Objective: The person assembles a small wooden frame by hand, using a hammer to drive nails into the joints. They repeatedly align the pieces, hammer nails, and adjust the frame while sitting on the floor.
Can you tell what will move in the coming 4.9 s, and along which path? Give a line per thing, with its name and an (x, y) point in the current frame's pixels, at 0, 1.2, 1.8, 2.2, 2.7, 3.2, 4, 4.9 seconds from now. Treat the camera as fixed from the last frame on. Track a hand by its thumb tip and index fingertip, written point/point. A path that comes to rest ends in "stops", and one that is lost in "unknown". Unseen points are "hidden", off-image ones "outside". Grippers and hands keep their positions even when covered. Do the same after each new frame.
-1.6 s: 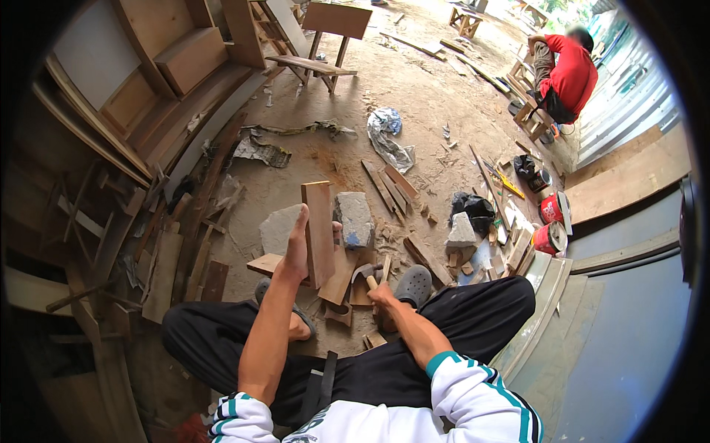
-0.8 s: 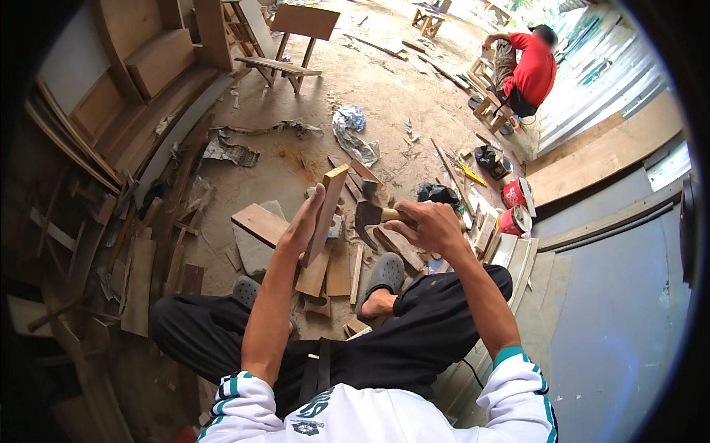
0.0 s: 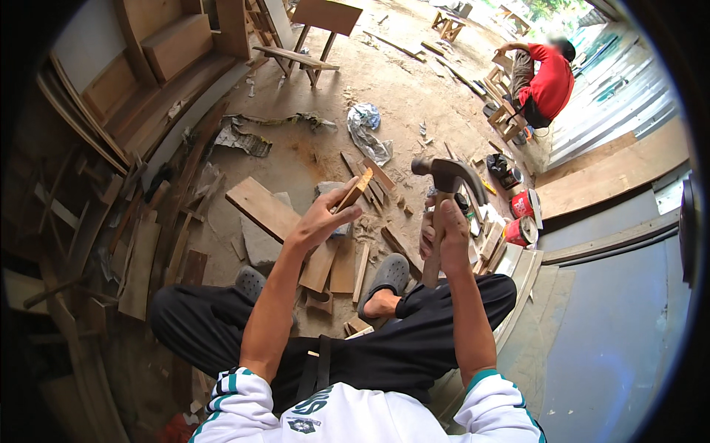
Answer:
claw hammer with wooden handle: (443, 205) (436, 220) (426, 221) (433, 205) (407, 217) (417, 217) (407, 212) (363, 273)
L-shaped wooden frame: (316, 216) (318, 221) (299, 223) (299, 225) (315, 229) (310, 227) (312, 236) (245, 260)
left hand: (361, 209)/(358, 192) (365, 216)/(358, 195) (374, 245)/(353, 179) (340, 217)/(343, 210) (321, 203)/(342, 216) (301, 194)/(333, 201) (290, 184)/(320, 195) (227, 215)/(238, 233)
right hand: (447, 200)/(428, 205) (447, 210)/(419, 220) (419, 217)/(415, 223) (424, 206)/(421, 215) (390, 221)/(394, 226) (396, 221)/(398, 229) (386, 209)/(388, 215) (368, 275)/(373, 265)

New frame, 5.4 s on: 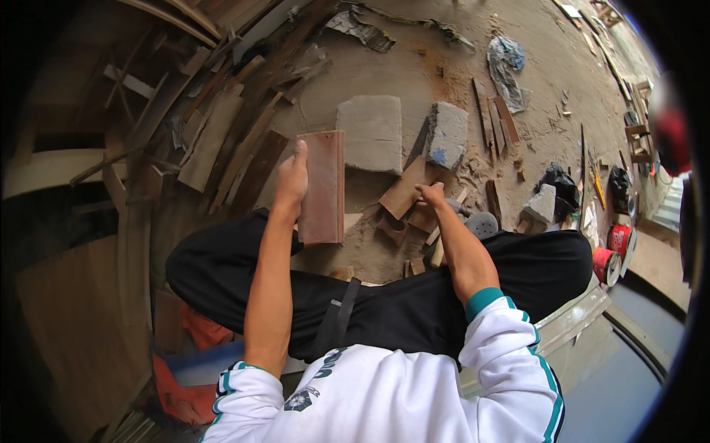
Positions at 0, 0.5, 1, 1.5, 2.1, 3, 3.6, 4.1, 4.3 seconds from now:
L-shaped wooden frame: (322, 188) (337, 204) (352, 215) (362, 210) stops
short brown wooden board: (404, 188) (388, 188) (378, 192) (382, 177) (388, 156) (386, 140) (342, 131) (325, 149) hidden
left hand: (300, 140)/(317, 161) (320, 159)/(335, 171) (338, 175)/(339, 172) (352, 172)/(347, 164) (351, 173)/(352, 163) (361, 170)/(357, 166) (367, 166)/(365, 166) stops
right hand: (416, 183)/(430, 185) (403, 186)/(407, 175) (385, 187)/(379, 173) (386, 181)/(380, 168) (393, 174)/(387, 167) (398, 183)/(398, 175) (382, 178)/(384, 170) (385, 178)/(387, 168) (431, 188)/(437, 191)

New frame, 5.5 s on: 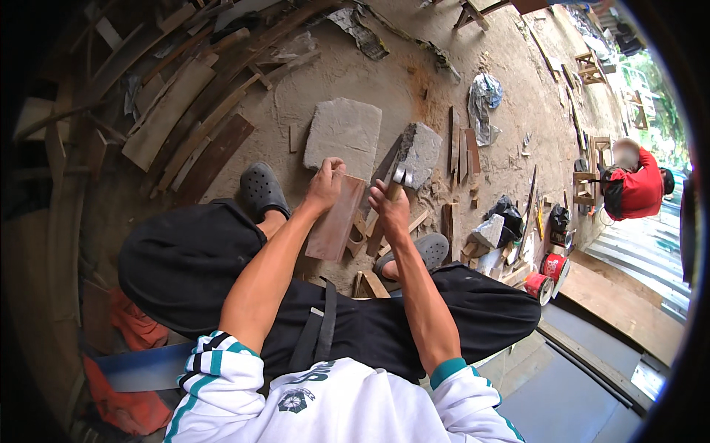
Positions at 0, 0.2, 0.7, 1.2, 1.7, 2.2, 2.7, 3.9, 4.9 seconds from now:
claw hammer with wooden handle: (395, 188) (384, 186) (379, 186) (376, 188) (394, 203) (364, 219) (363, 213) (359, 212) (367, 206)
L-shaped wooden frame: (335, 219) (336, 219) (338, 220) (335, 220) (336, 218) (332, 229) (328, 230) (322, 231) (316, 215)
left hand: (343, 165)/(339, 163) (347, 165)/(337, 161) (358, 173)/(345, 172) (355, 172)/(343, 172) (353, 168)/(347, 170) (351, 168)/(343, 174) (345, 170)/(338, 176) (334, 174)/(330, 177) (326, 166)/(323, 174)
right hand: (374, 189)/(380, 183) (362, 189)/(370, 182) (364, 187)/(371, 186) (362, 186)/(370, 188) (375, 202)/(381, 204) (357, 228)/(367, 218) (355, 228)/(366, 219) (348, 226)/(359, 218) (348, 186)/(352, 187)

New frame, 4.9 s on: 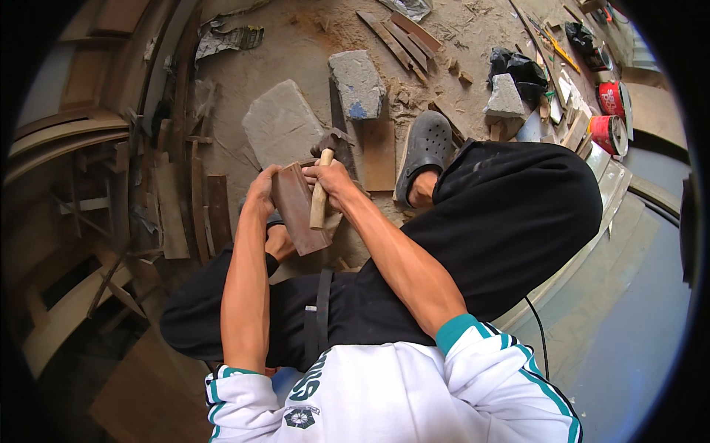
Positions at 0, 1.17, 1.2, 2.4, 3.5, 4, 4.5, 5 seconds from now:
claw hammer with wooden handle: (323, 177) (330, 174) (327, 174) (455, 123) (354, 146) (366, 148) (382, 158) (367, 147)
L-shaped wooden frame: (300, 210) (273, 258) (273, 258) (352, 106) (313, 160) (331, 163) (321, 158) (314, 170)
short brown wooden board: hidden (293, 164) (290, 166) hidden (307, 231) stops
left hand: (279, 166)/(286, 171) (231, 185)/(251, 197) (232, 185)/(252, 196) (305, 156)/(299, 139) (330, 178)/(299, 154) (316, 165)/(313, 164) (299, 149)/(298, 161) (265, 149)/(279, 154)
right hand: (303, 170)/(312, 166) (308, 170)/(318, 166) (304, 173)/(314, 167) (401, 114)/(421, 111) (326, 138)/(342, 130) (344, 141)/(354, 144) (362, 157)/(371, 161) (351, 152)/(363, 150)

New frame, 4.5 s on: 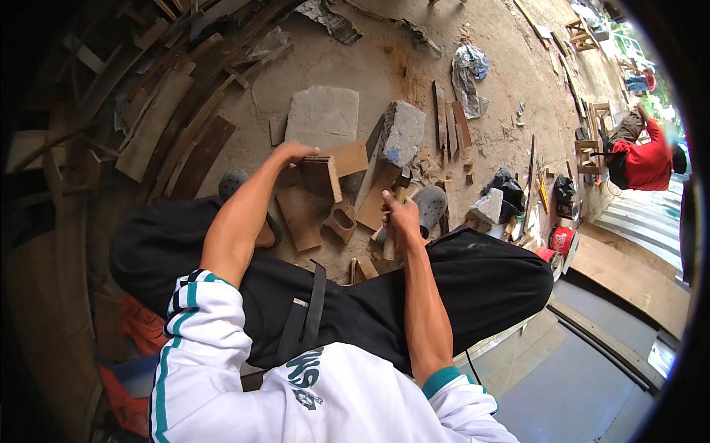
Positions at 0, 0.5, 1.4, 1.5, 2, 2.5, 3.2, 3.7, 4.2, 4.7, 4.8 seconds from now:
claw hammer with wooden handle: (398, 202) (379, 185) (371, 190) (374, 189) (378, 164) (373, 160) (386, 149) (371, 135) (381, 135) (381, 146) (384, 151)
L-shaped wooden frame: (330, 169) (322, 176) (315, 182) (320, 185) (323, 154) (320, 145) (321, 144) (333, 148) stops
left hand: (320, 151)/(307, 159) (295, 131)/(293, 142) (290, 212)/(281, 191) (292, 203)/(283, 185) (292, 132)/(292, 136) (294, 130)/(288, 124) (344, 166)/(334, 137) (347, 166)/(339, 136) stops
right hand: (384, 192)/(386, 199) (366, 181)/(372, 185) (354, 195)/(367, 190) (358, 192)/(372, 188) (366, 162)/(376, 162) (359, 162)/(361, 160) (375, 151)/(381, 151) (361, 141)/(370, 134) (372, 144)/(381, 135) (376, 150)/(382, 144) (378, 155)/(385, 149)

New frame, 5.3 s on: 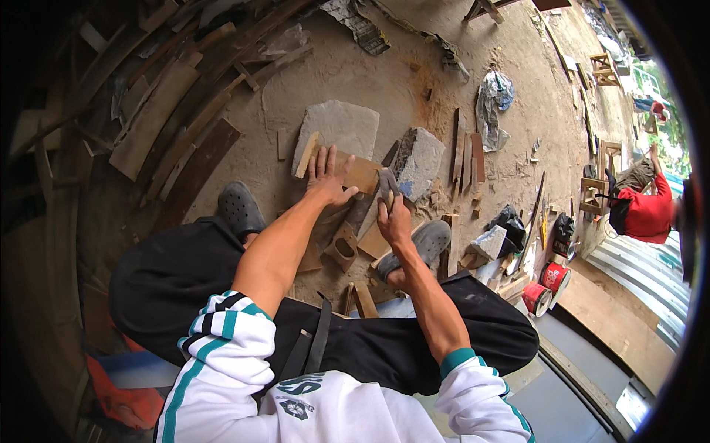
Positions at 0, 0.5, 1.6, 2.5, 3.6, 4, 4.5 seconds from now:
claw hammer with wooden handle: (389, 197) (396, 202) (402, 187) (410, 185) (403, 237) (443, 277) (460, 296)
L-shaped wooden frame: (337, 168) (333, 169) (331, 172) (333, 170) (335, 163) (331, 154) (395, 200)
left hand: (355, 191)/(351, 156) (353, 193)/(349, 158) (352, 194)/(346, 158) (353, 193)/(347, 158) (355, 195)/(351, 151) (377, 161)/(361, 139) (422, 221)/(428, 194)
right hand: (384, 203)/(389, 192) (391, 208)/(400, 202) (389, 185)/(390, 194) (395, 185)/(397, 194) (389, 235)/(388, 243) (426, 279)/(432, 276) (447, 313)/(451, 306)

